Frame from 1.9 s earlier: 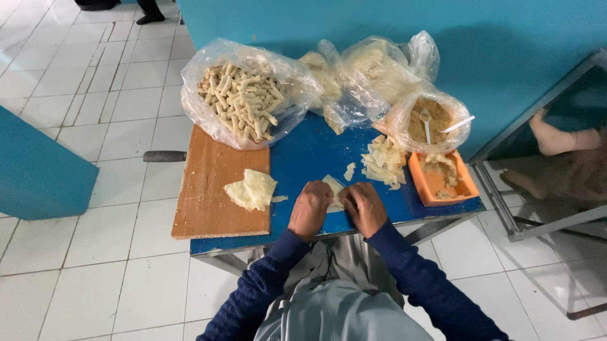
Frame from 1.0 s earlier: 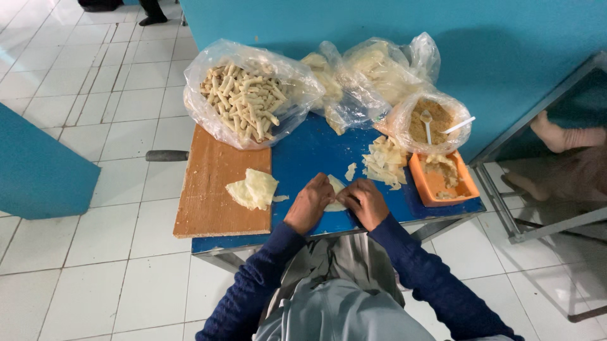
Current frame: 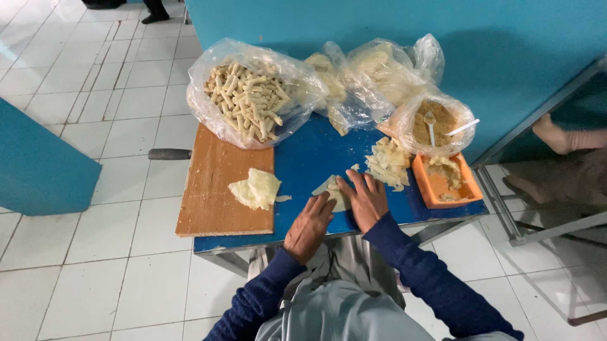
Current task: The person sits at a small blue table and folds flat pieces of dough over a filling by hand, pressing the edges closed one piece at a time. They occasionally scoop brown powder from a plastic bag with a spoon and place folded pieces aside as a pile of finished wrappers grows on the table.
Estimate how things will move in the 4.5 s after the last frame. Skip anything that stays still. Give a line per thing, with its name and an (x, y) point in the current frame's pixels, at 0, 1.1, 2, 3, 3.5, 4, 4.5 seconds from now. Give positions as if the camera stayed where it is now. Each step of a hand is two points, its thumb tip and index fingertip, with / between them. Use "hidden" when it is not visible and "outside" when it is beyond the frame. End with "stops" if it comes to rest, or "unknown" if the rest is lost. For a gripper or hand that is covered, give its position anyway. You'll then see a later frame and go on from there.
white plastic spoon: (431, 128) (431, 128) hidden (427, 135) (347, 196) (345, 200) (441, 136)
thin dough wrapper for a roll: (341, 181) (295, 91) hidden hidden hidden hidden hidden
left hand: (331, 218)/(335, 200) (337, 218)/(340, 203) (326, 203)/(324, 195) (321, 203)/(312, 198) (322, 202)/(316, 199) (330, 200)/(323, 193) (329, 210)/(327, 197)
right hand: (355, 194)/(340, 177) (347, 100)/(332, 95) (425, 123)/(436, 124) (442, 144)/(442, 142) (365, 196)/(365, 194) (372, 210)/(363, 200) (453, 143)/(455, 145)

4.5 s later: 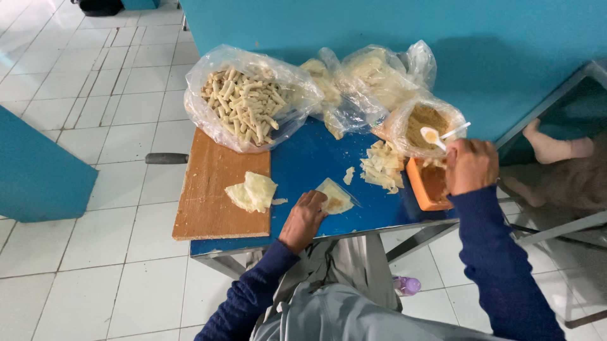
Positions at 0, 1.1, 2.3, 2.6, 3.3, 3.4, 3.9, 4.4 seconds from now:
white plastic spoon: (434, 139) (427, 129) stops
thin dough wrapper for a roll: (334, 197) (333, 193) (331, 192) (329, 188) (328, 183) (327, 182) (332, 178) (329, 192)
left hand: (326, 214)/(324, 201) (326, 210)/(327, 202) (324, 196)/(325, 192) (321, 191)/(320, 189) (327, 212)/(330, 199) (327, 213)/(330, 200) (327, 209)/(329, 199) (323, 190)/(326, 188)
right hand: (447, 147)/(449, 149) (343, 207)/(339, 200) (337, 196)/(336, 191) (341, 200)/(334, 191) (334, 184)/(332, 180) (332, 183)/(333, 180) (337, 181)/(337, 174) (338, 195)/(337, 189)

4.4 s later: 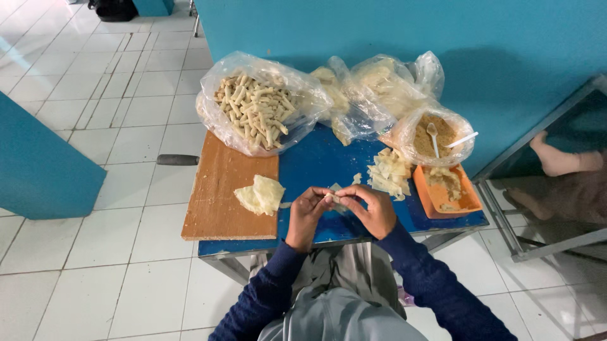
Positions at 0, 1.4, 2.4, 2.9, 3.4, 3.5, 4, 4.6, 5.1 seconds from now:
white plastic spoon: (433, 138) (433, 138) (432, 140) (431, 144) (431, 148) (429, 150) (386, 175) (347, 211) (374, 181)
left hand: (329, 196)/(331, 194) (329, 201)/(329, 203) (322, 198)/(319, 194) (336, 188)/(335, 183) (322, 205)/(318, 196) (322, 205)/(317, 195) (324, 215)/(315, 196) (328, 212)/(324, 200) (325, 210)/(325, 198)
right hand: (343, 201)/(343, 195) (345, 215)/(345, 203) (442, 134)/(441, 133) (426, 130)/(434, 131) (438, 147)/(438, 150) (438, 149)/(437, 151) (404, 181)/(402, 176) (366, 217)/(361, 211) (393, 193)/(393, 189)

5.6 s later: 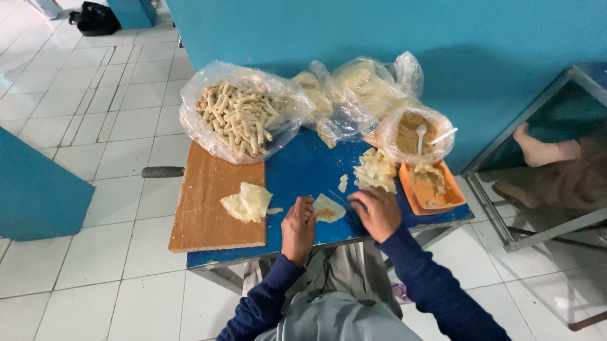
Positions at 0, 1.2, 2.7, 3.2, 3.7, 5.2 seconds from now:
thin dough wrapper for a roll: (328, 209) (328, 212) (325, 206) (324, 204) (322, 201) (240, 198)
left hand: (314, 214)/(311, 200) (319, 216)/(320, 201) (322, 214)/(320, 207) (319, 210)/(319, 205) (317, 208)/(317, 197) (242, 200)/(235, 197)
right hand: (354, 203)/(353, 198) (339, 210)/(337, 206) (332, 211)/(332, 207) (330, 210)/(332, 205) (339, 207)/(327, 195) (259, 197)/(260, 188)

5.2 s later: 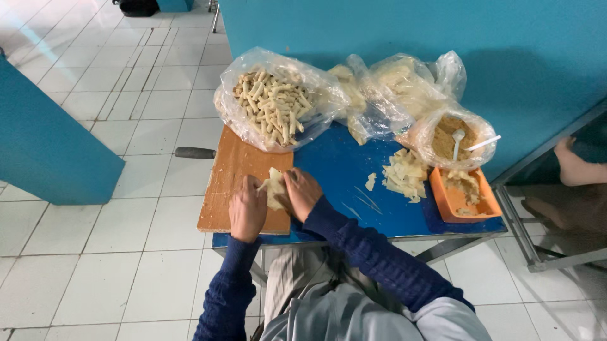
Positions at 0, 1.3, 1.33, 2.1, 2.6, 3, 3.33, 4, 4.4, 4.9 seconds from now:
stack of pale dough wrappers: (275, 189) (333, 202) (331, 203) (336, 207) (328, 209) (333, 207) (332, 205) (324, 200) (330, 197) (331, 203)
torn dough sheet: hidden (341, 199) (344, 201) (346, 205) (366, 184) (404, 169) (410, 179) stops
thin translucent dough sheet: hidden hidden hidden hidden hidden hidden (343, 194) (345, 174) stops
left hand: (265, 188)/(258, 185) (330, 205)/(331, 196) (329, 205)/(330, 195) (338, 207)/(338, 193) (324, 205)/(326, 193) (334, 203)/(332, 196) (335, 202)/(332, 194) (311, 205)/(320, 192) (325, 204)/(330, 195) (334, 204)/(333, 201)
right hand: (281, 187)/(283, 178) (353, 199)/(351, 200) (355, 197)/(352, 197) (354, 205)/(354, 205) (377, 181)/(374, 178) (383, 179)/(382, 172) (348, 204)/(351, 205) (349, 182)/(346, 175) (333, 212)/(336, 200) (344, 202)/(341, 206)

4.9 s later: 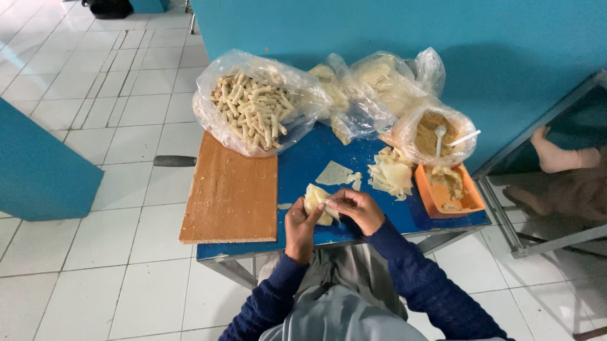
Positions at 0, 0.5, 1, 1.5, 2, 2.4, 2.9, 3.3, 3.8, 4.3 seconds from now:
thin translucent dough sheet: hidden hidden (325, 195) (352, 177) (357, 160) (336, 174) stops
left hand: (322, 205)/(321, 202) (320, 204)/(318, 201) (320, 207)/(319, 206) (301, 202)/(303, 190) (300, 206)/(301, 195) (300, 203)/(300, 194) (299, 201)/(303, 197) (302, 202)/(307, 204) (304, 207)/(303, 205) (311, 207)/(314, 205)
right hand: (332, 202)/(329, 206) (335, 205)/(332, 206) (335, 204)/(332, 205) (367, 175)/(364, 175) (361, 148)/(361, 147) (335, 183)/(336, 181) (333, 196)/(333, 185) (339, 191)/(337, 191) (337, 190)/(334, 186) (323, 213)/(327, 201)

